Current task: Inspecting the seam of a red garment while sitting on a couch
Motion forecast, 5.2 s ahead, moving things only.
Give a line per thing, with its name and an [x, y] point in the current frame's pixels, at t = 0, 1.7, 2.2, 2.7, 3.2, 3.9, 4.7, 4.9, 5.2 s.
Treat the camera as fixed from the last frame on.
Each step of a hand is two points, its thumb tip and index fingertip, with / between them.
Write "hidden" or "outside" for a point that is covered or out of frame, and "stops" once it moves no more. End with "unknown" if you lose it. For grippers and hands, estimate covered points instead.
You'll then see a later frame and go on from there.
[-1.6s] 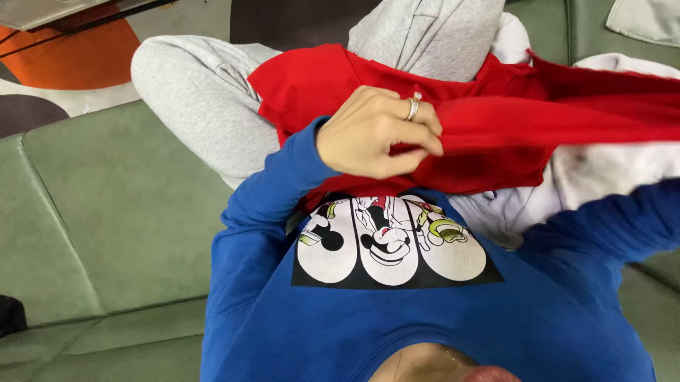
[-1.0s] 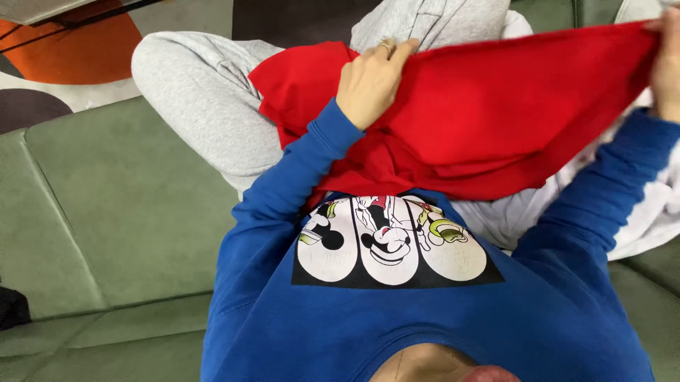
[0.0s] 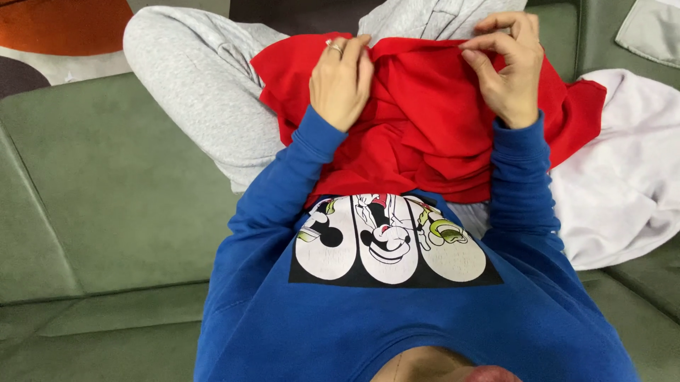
red garment: [425, 117] [445, 121] [424, 108] [423, 113] [417, 113] stops
sewing needle: hidden hidden hidden hidden hidden [439, 32] [432, 32] [425, 29] [461, 23]
left hand: [366, 54]/[364, 38] [322, 60]/[313, 64] [391, 36]/[419, 2] [398, 33]/[424, 13] [386, 23]/[407, 8] [379, 26]/[399, 13] [402, 24]/[390, 6] [386, 27]/[394, 10] [375, 14]/[396, 12]
right hand: [464, 45]/[466, 45] [620, 50]/[619, 53] [524, 21]/[527, 14] [503, 22]/[508, 19] [479, 11]/[480, 8] [448, 34]/[479, 21] [441, 33]/[473, 22] [432, 31]/[466, 22] [469, 23]/[488, 30]

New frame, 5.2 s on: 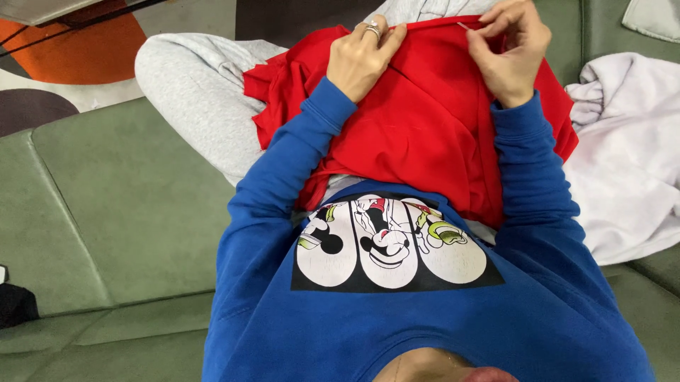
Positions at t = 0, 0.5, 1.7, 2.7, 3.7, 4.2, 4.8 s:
red garment: [420, 117] [420, 117] [423, 125] [431, 142] [430, 126] stops
sewing needle: [463, 27] [476, 18] [435, 28] hidden hidden hidden hidden
left hand: [376, 25]/[396, 21] [413, 24]/[404, 28] [418, 37]/[413, 40] [443, 91]/[439, 95] [411, 40]/[431, 18] [413, 17]/[434, 10] [449, 19]/[436, 21]
right hand: [472, 25]/[492, 31] [488, 17]/[492, 12] [449, 21]/[451, 27] [478, 87]/[503, 92] [505, 32]/[526, 43] [512, 29]/[529, 39] [508, 30]/[523, 34]

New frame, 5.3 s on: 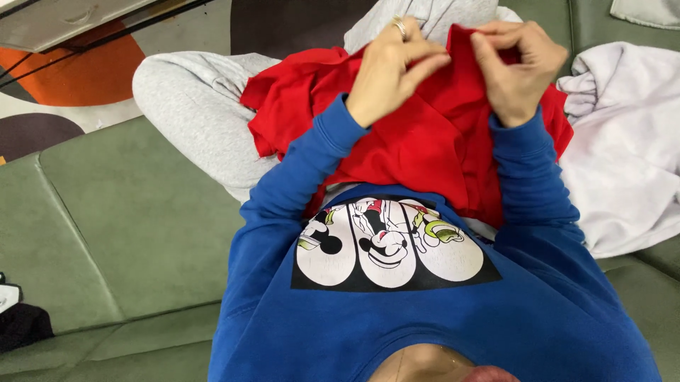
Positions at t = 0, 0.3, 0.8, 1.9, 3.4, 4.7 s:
left hand: [445, 56]/[448, 51] [426, 62]/[427, 65] [425, 72]/[423, 72] [412, 41]/[406, 18] [428, 16]/[423, 14] [439, 71]/[438, 67]
right hand: [477, 29]/[486, 47] [476, 53]/[500, 60] [462, 59]/[486, 73] [485, 34]/[504, 39] [486, 23]/[504, 32] [467, 49]/[482, 57]

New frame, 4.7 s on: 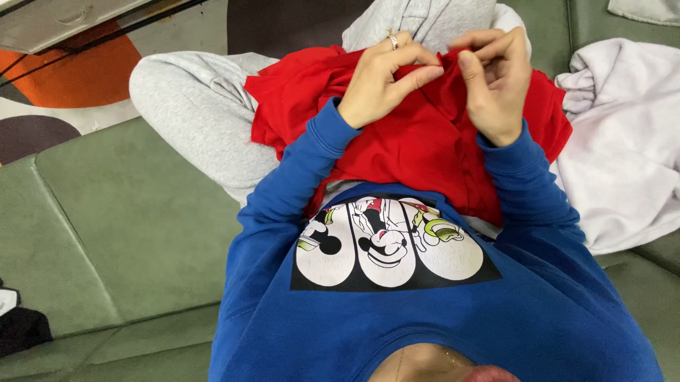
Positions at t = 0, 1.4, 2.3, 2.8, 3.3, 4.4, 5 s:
red garment: [414, 133] [411, 133] [412, 130] [405, 144] [416, 118] stops
left hand: [437, 71]/[436, 67] [429, 83]/[429, 43] [399, 66]/[402, 63] [426, 102]/[426, 85] [370, 46]/[386, 31] [363, 34]/[381, 33] [373, 28]/[384, 22]
right hand: [465, 49]/[480, 57] [491, 102]/[498, 103] outside/[668, 189] [495, 96]/[505, 91] [535, 26]/[541, 23] [430, 43]/[460, 35] [454, 40]/[463, 41]

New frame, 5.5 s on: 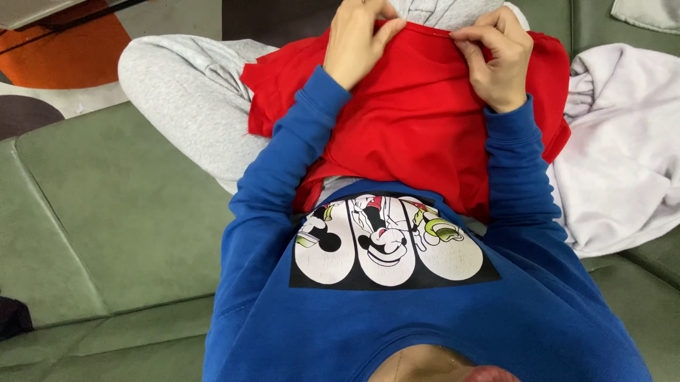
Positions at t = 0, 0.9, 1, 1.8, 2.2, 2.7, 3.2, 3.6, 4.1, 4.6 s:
red garment: [414, 117] [412, 121] [412, 123] [419, 149] [419, 146] [418, 144] [422, 126] [423, 124] stops
sewing needle: [441, 33] [416, 35] hidden hidden hidden hidden hidden hidden hidden hidden
left hand: [403, 22]/[392, 21] [405, 33]/[398, 38] [413, 43]/[409, 41] [437, 92]/[438, 86] [433, 80]/[427, 78] [433, 80]/[428, 77] [396, 50]/[414, 33] [417, 32]/[413, 12] [397, 16]/[419, 14] [413, 22]/[416, 20]
right hand: [458, 31]/[455, 32] [428, 30]/[432, 36] [427, 32]/[430, 38] [450, 76]/[470, 85] [466, 76]/[486, 88] [465, 74]/[485, 88] [480, 42]/[500, 50] [488, 28]/[506, 36] stops

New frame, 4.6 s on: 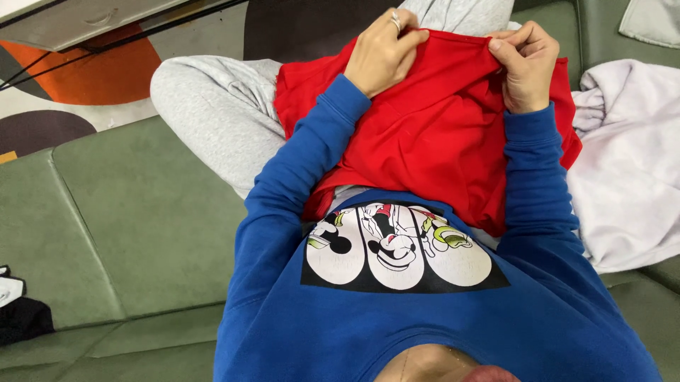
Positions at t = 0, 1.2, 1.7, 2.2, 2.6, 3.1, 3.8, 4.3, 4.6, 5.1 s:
red garment: [430, 127] [429, 143] [429, 143] [429, 145] [430, 138] [430, 133] [430, 131] [428, 133] [428, 142] [427, 145]
left hand: [419, 35]/[421, 33] [441, 67]/[436, 73] [448, 79]/[446, 77] [444, 84]/[439, 80] [403, 61]/[425, 47] [414, 38]/[431, 33] [430, 40]/[431, 36] [446, 38]/[436, 29] [454, 70]/[448, 65] [439, 75]/[432, 80]
right hand: [489, 41]/[507, 47] [478, 70]/[497, 75] [464, 71]/[482, 81] [472, 77]/[493, 80] [489, 59]/[506, 65] [494, 50]/[509, 57] [493, 48]/[508, 54] [491, 43]/[508, 54] [472, 53]/[482, 66] [469, 75]/[486, 76]

